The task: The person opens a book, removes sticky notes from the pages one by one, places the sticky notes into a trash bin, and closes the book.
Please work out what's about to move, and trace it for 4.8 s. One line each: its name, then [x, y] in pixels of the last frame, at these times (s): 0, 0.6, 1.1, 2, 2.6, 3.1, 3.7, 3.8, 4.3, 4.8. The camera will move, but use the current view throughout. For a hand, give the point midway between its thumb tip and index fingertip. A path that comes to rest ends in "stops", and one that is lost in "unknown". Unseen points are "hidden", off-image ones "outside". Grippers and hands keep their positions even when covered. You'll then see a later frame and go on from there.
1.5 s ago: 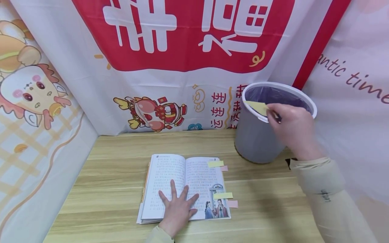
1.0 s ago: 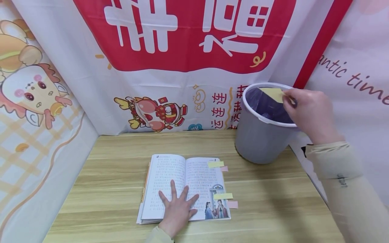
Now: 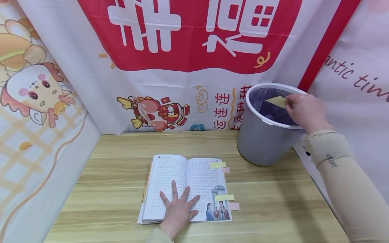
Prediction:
right hand: [283, 103] [278, 108] [276, 110] [283, 89] [275, 113] [272, 130] [263, 150] [261, 153] [249, 169] [239, 184]

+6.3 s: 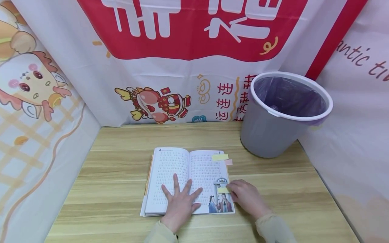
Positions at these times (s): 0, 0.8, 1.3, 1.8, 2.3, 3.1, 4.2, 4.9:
yellow sticky note: [224, 190] [224, 190] [224, 191] [224, 189] [228, 184] [249, 194] [283, 185] [291, 165]
right hand: [226, 189] [226, 190] [227, 191] [229, 189] [234, 186] [253, 199] [286, 191] [298, 171]

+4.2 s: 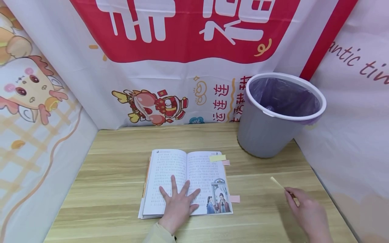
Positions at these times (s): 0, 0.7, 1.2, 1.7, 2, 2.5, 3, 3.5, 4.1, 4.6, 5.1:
yellow sticky note: [278, 184] [285, 164] [302, 126] [295, 100] [288, 95] [276, 97] [273, 105] hidden hidden hidden hidden
right hand: [282, 190] [293, 169] [311, 133] [303, 106] [294, 103] [281, 102] [277, 104] [278, 96] [273, 106] [261, 142] [249, 165]

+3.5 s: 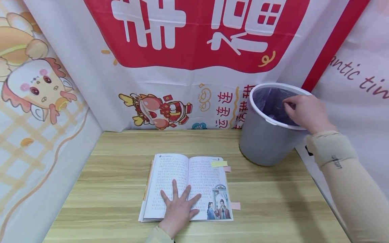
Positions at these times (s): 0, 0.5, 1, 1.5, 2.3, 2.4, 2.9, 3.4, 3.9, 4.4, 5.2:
right hand: [281, 105] [277, 114] [265, 148] [252, 170] [239, 195] [238, 196] [234, 196] [232, 192] [231, 176] [229, 161] [220, 163]

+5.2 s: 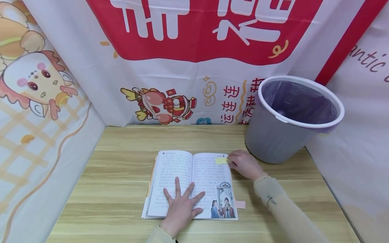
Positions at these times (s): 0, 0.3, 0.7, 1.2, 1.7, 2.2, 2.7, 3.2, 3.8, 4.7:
yellow sticky note: [223, 161] [222, 161] [221, 161] [222, 162] [223, 162] [222, 162] [222, 160] [222, 159] [227, 150] [250, 140]
right hand: [225, 161] [224, 162] [224, 161] [224, 161] [226, 163] [226, 161] [227, 158] [227, 157] [232, 151] [259, 143]

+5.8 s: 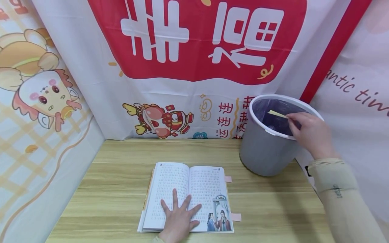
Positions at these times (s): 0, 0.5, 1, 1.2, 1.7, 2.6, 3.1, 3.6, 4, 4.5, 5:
right hand: [285, 119] [286, 118] [285, 119] [285, 118] [287, 112] [275, 152] [255, 185] [249, 201] [245, 211] [237, 215] [230, 214]

